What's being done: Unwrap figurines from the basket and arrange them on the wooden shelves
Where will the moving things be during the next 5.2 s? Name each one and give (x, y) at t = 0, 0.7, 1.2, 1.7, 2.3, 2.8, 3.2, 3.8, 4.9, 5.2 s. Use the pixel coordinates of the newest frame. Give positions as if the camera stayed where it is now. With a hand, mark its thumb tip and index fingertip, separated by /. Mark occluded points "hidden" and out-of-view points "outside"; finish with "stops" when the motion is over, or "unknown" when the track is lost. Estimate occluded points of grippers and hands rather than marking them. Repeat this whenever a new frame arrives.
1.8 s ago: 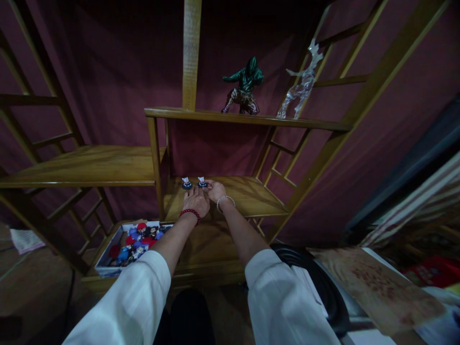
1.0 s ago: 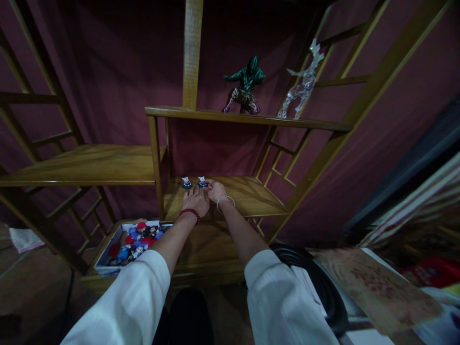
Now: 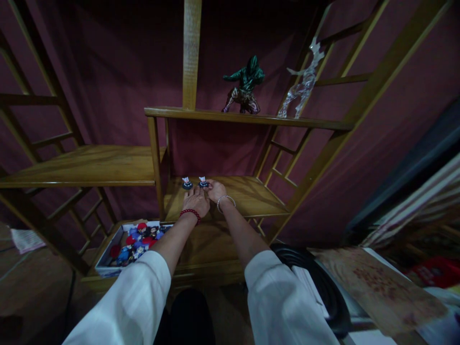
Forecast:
left hand: (207, 197)/(202, 190) (205, 199)/(203, 196) (204, 211)/(206, 207) (198, 232)/(204, 216) (179, 260)/(187, 236) (151, 282)/(162, 263) (140, 284)/(148, 265) (142, 270)/(146, 264) (147, 262)/(149, 245) (148, 261)/(149, 242)
right hand: (205, 189)/(203, 183) (205, 191)/(206, 183) (207, 198)/(206, 193) (205, 209)/(200, 207) (184, 238)/(176, 234) (161, 266)/(152, 263) (155, 272)/(149, 265) (153, 265)/(152, 269) (154, 248)/(151, 247) (154, 239)/(152, 239)

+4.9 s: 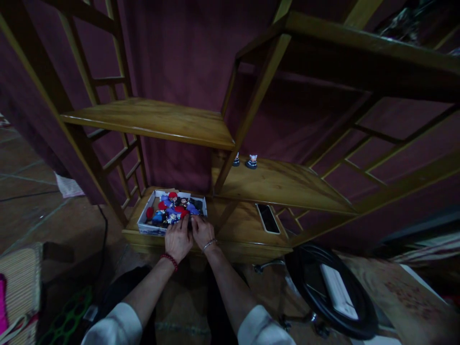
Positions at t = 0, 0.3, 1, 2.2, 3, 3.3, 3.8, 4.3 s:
left hand: (187, 231)/(188, 215) (188, 230)/(189, 213) (186, 224)/(189, 216) (181, 213)/(182, 209) (181, 206)/(181, 203) (180, 206)/(180, 203) (182, 209)/(181, 207) (178, 213)/(182, 210)
right hand: (194, 220)/(190, 218) (194, 211)/(190, 211) (192, 211)/(188, 210) (185, 218)/(181, 216) (183, 220)/(180, 217) stops

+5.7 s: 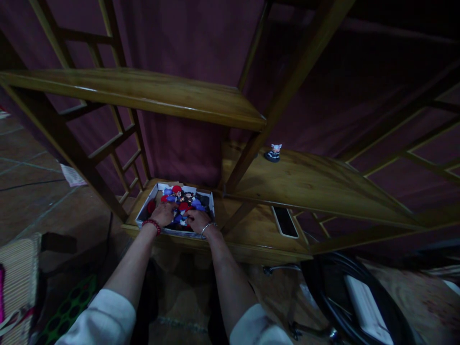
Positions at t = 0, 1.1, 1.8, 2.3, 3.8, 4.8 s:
left hand: (171, 213)/(179, 207) (176, 218)/(181, 215) (175, 215)/(181, 214) (175, 218)/(183, 210) (160, 212)/(167, 204) (167, 217)/(167, 222)

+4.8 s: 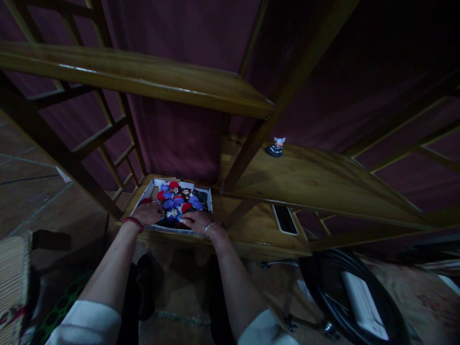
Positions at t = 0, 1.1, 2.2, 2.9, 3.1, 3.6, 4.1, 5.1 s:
purple-capped Mario figurine: (171, 208) (171, 208) (171, 208) (173, 213) (179, 202) stops
red-capped Mario figurine: (186, 209) (186, 209) (185, 208) (178, 203) (181, 205) (187, 208) stops
right hand: (183, 221)/(179, 219) (180, 223)/(181, 219) (184, 215)/(185, 211) (169, 220)/(175, 215) (167, 221)/(168, 215) (168, 219)/(166, 214) (194, 215)/(187, 208) (191, 204)/(186, 197)

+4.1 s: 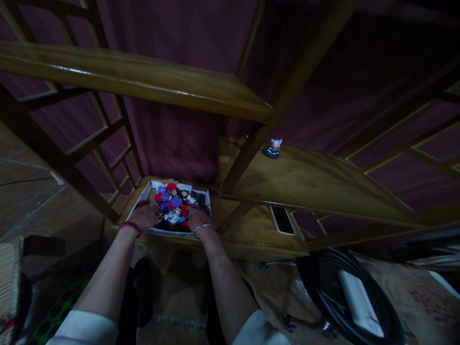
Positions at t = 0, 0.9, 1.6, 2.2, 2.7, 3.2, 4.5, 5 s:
small white-haired figurine: (191, 201) (187, 205) (182, 208) (182, 209) (182, 210) (184, 205) (188, 206) (189, 206)
left hand: (159, 215)/(159, 218) (163, 206)/(167, 206) (173, 211)/(178, 208) (175, 212)/(181, 206) (176, 212)/(184, 208) (174, 211)/(182, 207) (170, 210)/(176, 202) (162, 207)/(167, 201)
right hand: (192, 217)/(185, 210) (189, 207)/(184, 199) (185, 206)/(186, 201) (185, 204)/(184, 204) (187, 204)/(184, 206) (186, 208)/(186, 202) (185, 209)/(184, 202) unknown

